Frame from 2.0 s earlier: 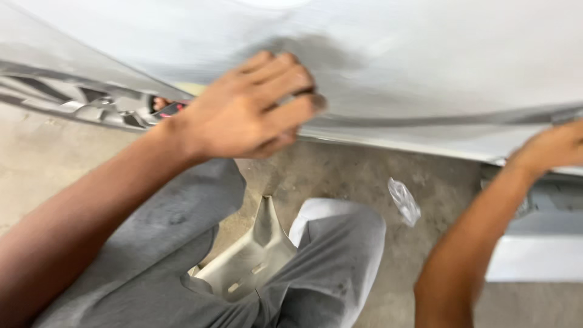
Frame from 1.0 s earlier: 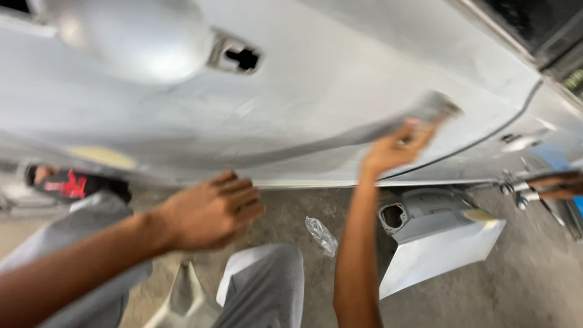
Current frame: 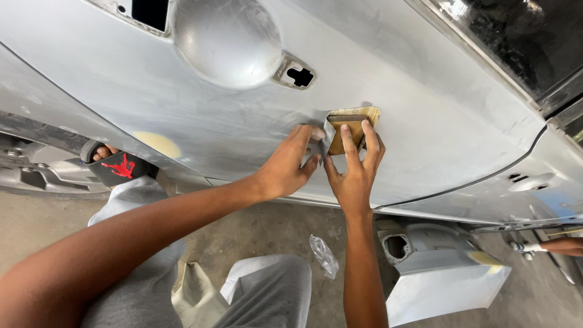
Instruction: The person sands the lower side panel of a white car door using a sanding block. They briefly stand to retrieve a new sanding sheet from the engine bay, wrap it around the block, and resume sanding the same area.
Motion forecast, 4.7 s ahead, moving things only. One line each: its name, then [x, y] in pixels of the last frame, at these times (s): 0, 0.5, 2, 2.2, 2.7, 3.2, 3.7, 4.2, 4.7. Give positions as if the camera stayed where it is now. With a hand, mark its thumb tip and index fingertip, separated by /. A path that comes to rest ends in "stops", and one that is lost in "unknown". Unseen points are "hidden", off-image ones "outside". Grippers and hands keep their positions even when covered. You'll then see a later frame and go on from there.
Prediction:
sanding block wrapped in grey sandpaper: [350, 131] [331, 163] [303, 179] [301, 190] [306, 189] [299, 163] [295, 165] [290, 167] [279, 159]
left hand: [317, 159]/[322, 135] [321, 177]/[326, 144] [300, 198]/[322, 185] [300, 204]/[315, 202] [302, 209]/[310, 209] [295, 188]/[315, 162] [298, 189]/[304, 152] [294, 184]/[307, 159] [289, 178]/[296, 157]
right hand: [326, 158]/[342, 127] [300, 180]/[341, 151] [332, 172]/[334, 145] [331, 173]/[314, 174] [338, 182]/[310, 171] [308, 204]/[319, 162] [273, 203]/[291, 182] [270, 207]/[294, 183] [265, 198]/[280, 183]

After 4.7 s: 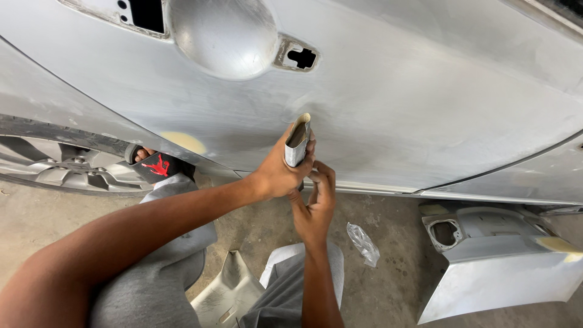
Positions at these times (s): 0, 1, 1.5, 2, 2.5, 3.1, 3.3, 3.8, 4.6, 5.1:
sanding block wrapped in grey sandpaper: [298, 146] [309, 159] [303, 156] [411, 160] [453, 140] [498, 141] [437, 105] [389, 93] [433, 89] [386, 108]
left hand: [310, 164]/[314, 142] [331, 183]/[324, 134] [319, 189]/[315, 143] [316, 177]/[305, 132] [276, 146]/[288, 114] [278, 143]/[270, 66] [285, 143]/[276, 74] [289, 153]/[285, 76] [314, 180]/[343, 127] [337, 149]/[372, 151]
right hand: [287, 186]/[301, 170] [299, 193]/[323, 171] [283, 192]/[302, 169] [396, 182]/[398, 177] [428, 139]/[439, 141] [490, 139]/[518, 141] [392, 123]/[425, 114] [380, 112]/[409, 96] [401, 108]/[435, 93] [377, 136]/[388, 120]

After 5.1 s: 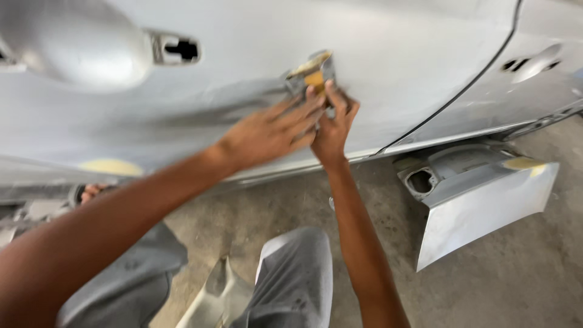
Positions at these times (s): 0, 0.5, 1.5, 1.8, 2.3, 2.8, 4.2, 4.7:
sanding block wrapped in grey sandpaper: [312, 80] [330, 71] [346, 73] [278, 84] [298, 42] hidden [303, 31] [244, 41]
left hand: [274, 133]/[308, 126] [319, 91]/[341, 82] [329, 95]/[366, 84] [264, 104]/[296, 93] [291, 72]/[296, 61] [295, 41]/[302, 28] [293, 55]/[293, 46] [226, 75]/[214, 62]
right hand: [314, 110]/[317, 92] [288, 166]/[309, 152] [286, 239]/[287, 223] [285, 234]/[286, 219] [278, 231]/[279, 217] [276, 228]/[277, 214] [270, 235]/[272, 222] [273, 234]/[275, 222]

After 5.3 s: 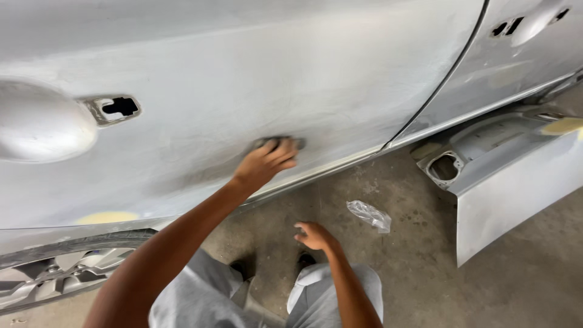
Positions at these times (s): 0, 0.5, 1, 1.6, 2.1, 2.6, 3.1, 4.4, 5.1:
sanding block wrapped in grey sandpaper: [278, 146] [263, 163] [302, 215] [305, 240] [342, 197] [316, 190] [314, 198] [310, 200] [358, 83]
left hand: [275, 162]/[300, 151] [258, 174]/[277, 164] [278, 201]/[307, 207] [278, 213]/[319, 225] [275, 222]/[272, 214] [276, 227]/[270, 225] [298, 232]/[296, 235] [281, 233]/[283, 235] [276, 202]/[276, 207]
right hand: [294, 239]/[295, 226] [296, 236]/[296, 223] [329, 221]/[317, 202] [330, 245]/[300, 210] [369, 196]/[346, 167] [338, 191]/[322, 158] [336, 206]/[324, 167] [335, 205]/[318, 169] [345, 86]/[361, 86]

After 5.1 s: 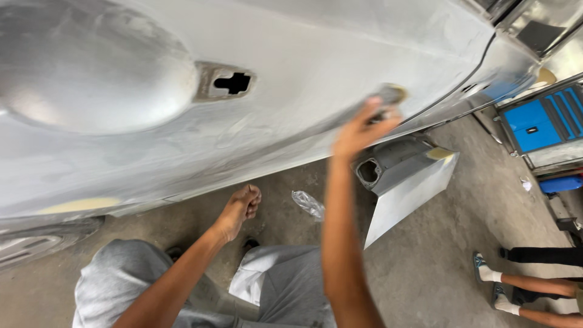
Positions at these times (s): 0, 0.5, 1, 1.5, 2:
sanding block wrapped in grey sandpaper: [384, 102] [355, 113] [344, 123] [306, 129] [316, 115]
left hand: [256, 191]/[256, 196] [265, 205]/[266, 207] [253, 199]/[256, 201] [257, 192]/[262, 194] [258, 192]/[260, 195]
right hand: [375, 102]/[383, 105] [346, 118]/[364, 117] [329, 130]/[357, 124] [312, 137]/[338, 120] [316, 122]/[332, 107]

